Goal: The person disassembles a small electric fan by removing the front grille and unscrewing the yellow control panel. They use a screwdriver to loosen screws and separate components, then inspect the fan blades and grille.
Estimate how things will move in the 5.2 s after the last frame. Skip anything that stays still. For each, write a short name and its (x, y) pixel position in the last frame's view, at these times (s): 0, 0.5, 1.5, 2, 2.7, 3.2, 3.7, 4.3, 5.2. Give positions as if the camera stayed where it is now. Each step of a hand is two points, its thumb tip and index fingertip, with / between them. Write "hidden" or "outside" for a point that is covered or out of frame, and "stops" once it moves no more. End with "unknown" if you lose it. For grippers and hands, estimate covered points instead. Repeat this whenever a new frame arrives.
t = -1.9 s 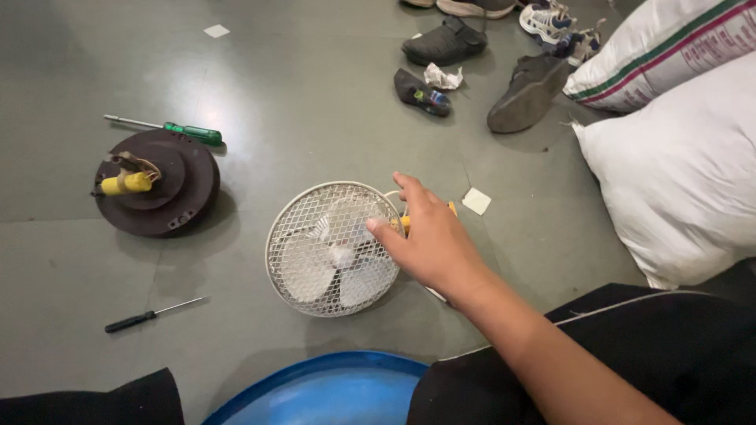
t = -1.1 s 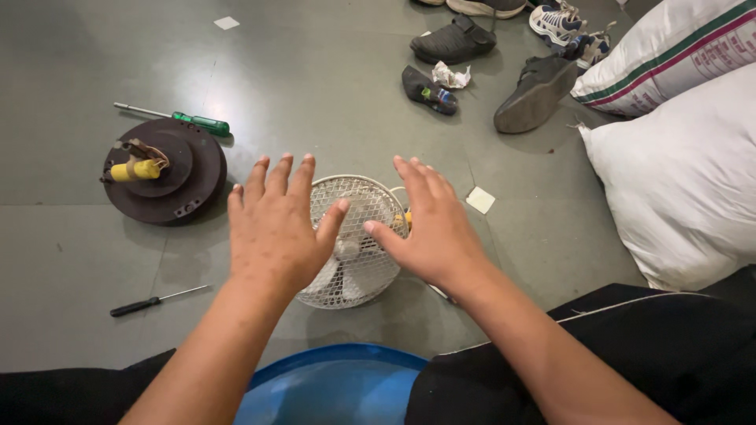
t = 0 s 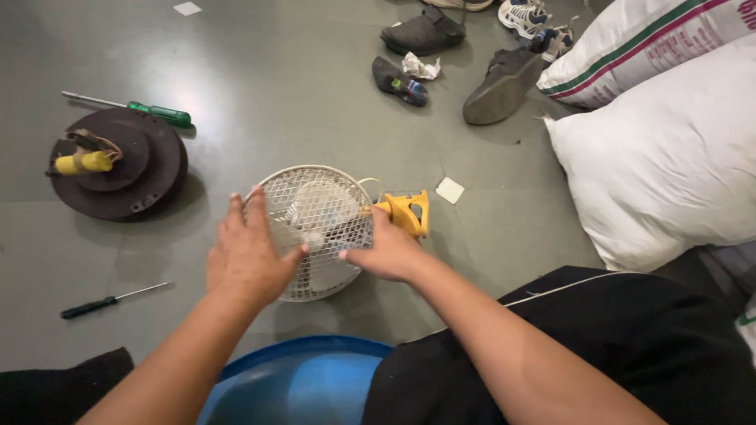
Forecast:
small white fan with yellow clip base: (317, 231) (320, 234) (334, 228) (335, 229) (356, 244) (337, 260) (273, 295) (305, 293) (347, 268)
left hand: (305, 249)/(253, 188) (287, 243)/(231, 193) (367, 252)/(361, 211) (368, 249)/(363, 210) (361, 179)/(344, 174) (331, 168)/(302, 180) (230, 171)/(252, 185) (267, 177)/(277, 180) (288, 178)/(307, 172)
right hand: (343, 254)/(377, 204) (355, 242)/(379, 229) (429, 209)/(402, 216) (417, 203)/(397, 206) (390, 172)/(378, 174) (350, 199)/(339, 180) (285, 238)/(287, 204) (325, 200)/(322, 206) (352, 183)/(347, 186)

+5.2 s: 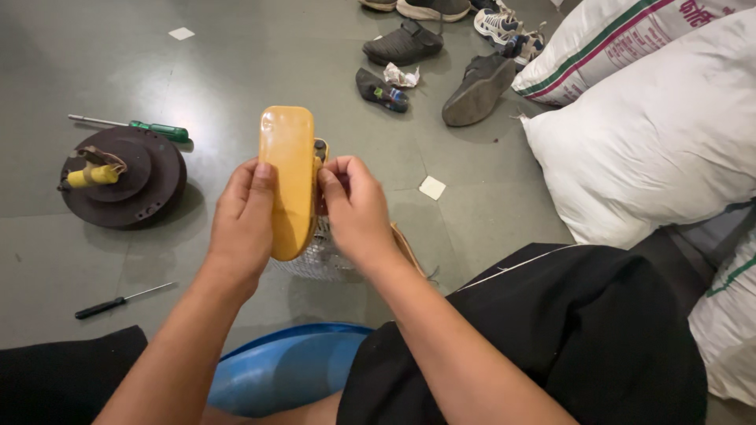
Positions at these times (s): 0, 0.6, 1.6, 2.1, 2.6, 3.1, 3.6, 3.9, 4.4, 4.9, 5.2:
small white fan with yellow clip base: (310, 236) (319, 236) (316, 235) (324, 216) (334, 220) (332, 218) (321, 222) (307, 241) (317, 231) (314, 228) (313, 226)
black-handled screwdriver: (124, 300) (124, 300) (124, 300) hidden hidden hidden (249, 317) (360, 238) (368, 190) (348, 194) (344, 190)
left hand: (262, 166)/(281, 163) (275, 170)/(288, 161) (284, 170)/(290, 162) (296, 138)/(309, 146) (304, 142)/(317, 148) (306, 139)/(321, 146) (291, 155)/(301, 160) (277, 170)/(291, 176) (236, 155)/(261, 157) (231, 149)/(261, 151) (228, 148)/(257, 148)
right hand: (323, 170)/(320, 174) (332, 167)/(330, 165) (337, 162)/(333, 173) (331, 231)/(316, 248) (173, 312)/(170, 298) (186, 316)/(185, 311) (275, 321)/(266, 312) (320, 248)/(339, 245) (385, 185)/(351, 170) (360, 197)/(336, 183) (354, 196)/(331, 176)

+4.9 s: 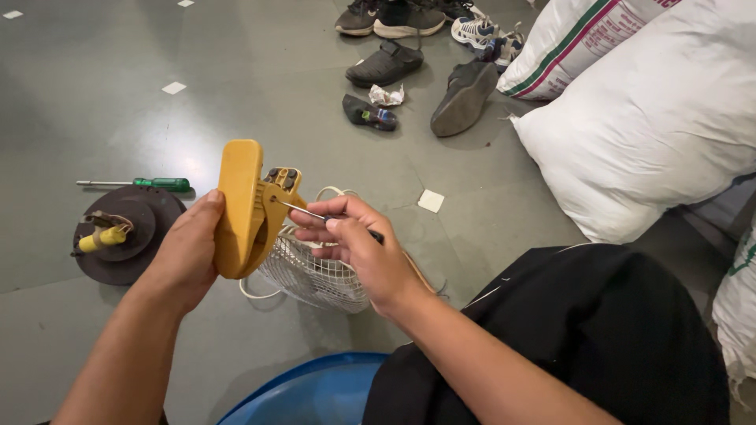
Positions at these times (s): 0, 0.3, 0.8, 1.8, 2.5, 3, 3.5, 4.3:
black-handled screwdriver: (328, 220) (323, 217) (329, 239) (296, 187) (297, 189) (298, 194) (300, 190) (302, 235)
left hand: (214, 194)/(245, 191) (211, 194)/(242, 189) (206, 198)/(239, 196) (283, 234)/(248, 197) (286, 229)/(248, 194) (288, 230)/(250, 197) (289, 223)/(248, 188) (283, 216)/(232, 181)
right hand: (335, 222)/(311, 212) (328, 223)/(306, 206) (316, 212)/(304, 206) (288, 223)/(287, 206) (290, 220)/(287, 204) (289, 220)/(295, 209) (294, 218)/(300, 209) (307, 237)/(300, 217)

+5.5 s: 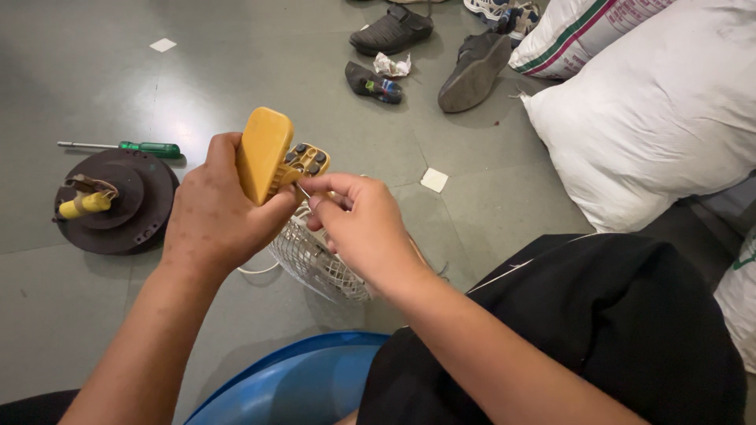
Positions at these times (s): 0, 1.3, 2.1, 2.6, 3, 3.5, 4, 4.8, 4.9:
small white fan with yellow clip base: (307, 246) (311, 249) (307, 247) (309, 249) (314, 250) (319, 253) stops
black-handled screwdriver: (313, 202) (314, 202) (315, 202) (347, 246) (349, 238) (357, 258) (367, 251) (375, 261) (376, 262)
left hand: (290, 189)/(240, 143) (291, 188)/(244, 139) (297, 185)/(248, 142) (296, 187)/(249, 141) (299, 186)/(256, 141) (312, 190)/(271, 142) (317, 188)/(274, 142) (322, 193)/(276, 137) (324, 191)/(277, 141)
right hand: (312, 197)/(298, 184) (319, 201)/(301, 186) (320, 201)/(306, 181) (317, 199)/(310, 192) (325, 200)/(317, 193) (320, 202)/(324, 199) (331, 196)/(330, 197) (334, 190)/(335, 195) (334, 189)/(333, 200)

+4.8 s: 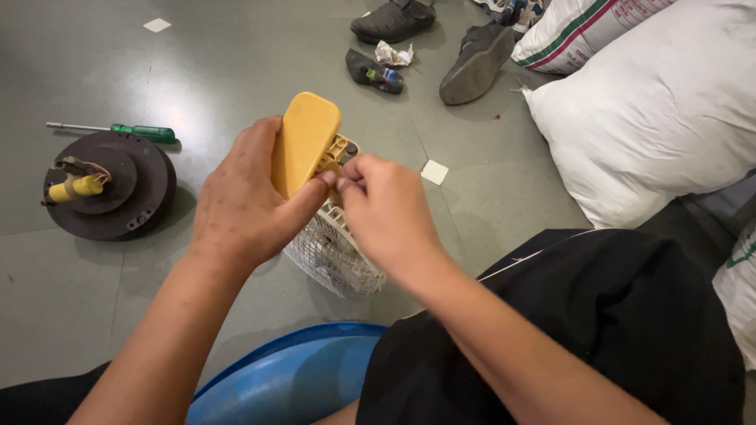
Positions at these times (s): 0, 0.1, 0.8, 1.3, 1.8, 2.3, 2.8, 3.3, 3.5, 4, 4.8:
small white fan with yellow clip base: (324, 238) (326, 239) (338, 239) (339, 239) (327, 227) (316, 232) (318, 222) (321, 227) (325, 223) (327, 223) (321, 220)
black-handled screwdriver: (382, 248) (383, 250) (391, 247) (407, 243) (399, 232) (359, 266) (307, 310) (307, 310) (307, 310) (307, 310) (264, 288)
left hand: (327, 180)/(280, 121) (329, 178)/(281, 125) (276, 162)/(289, 159) (282, 170)/(294, 169) (290, 164)/(300, 166) (280, 136)/(284, 152) (288, 146)/(253, 149) (286, 139)/(252, 146) (286, 139)/(253, 145) (291, 141)/(253, 148) (284, 141)/(251, 150)
right hand: (338, 177)/(339, 183) (338, 177)/(336, 188) (349, 188)/(349, 201) (358, 190)/(358, 200) (369, 172)/(364, 179) (323, 199)/(318, 178) (364, 304)/(367, 300) (309, 331)/(301, 288) (305, 329)/(288, 312) (280, 328)/(273, 329) (285, 324)/(281, 304)

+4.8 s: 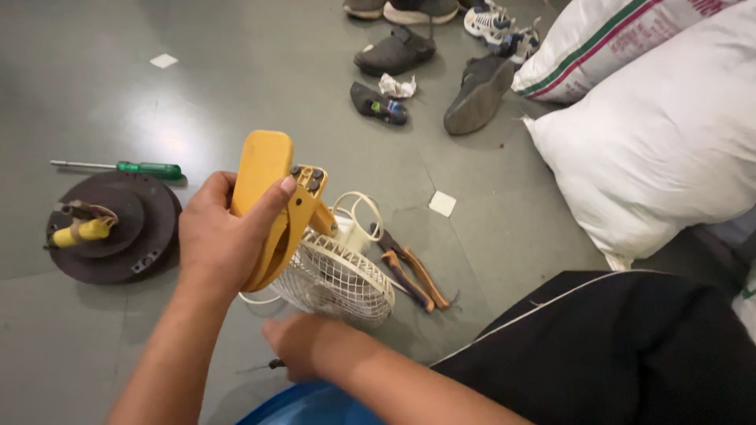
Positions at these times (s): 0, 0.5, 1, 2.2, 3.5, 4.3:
small white fan with yellow clip base: (327, 263) (314, 272) (310, 269) (305, 269) (305, 271) (316, 274)
black-handled screwdriver: (275, 364) (387, 266) (378, 273) (377, 297) (376, 322) (372, 291)
left hand: (289, 186)/(254, 193) (274, 192)/(242, 196) (263, 190)/(237, 193) (264, 189)/(240, 195) (274, 194)/(239, 195) (296, 207)/(255, 207)
right hand: (289, 370)/(284, 346) (394, 254)/(390, 248) (336, 254)/(345, 240) (339, 263)/(326, 241) (334, 273)/(324, 240) (355, 247)/(335, 242)

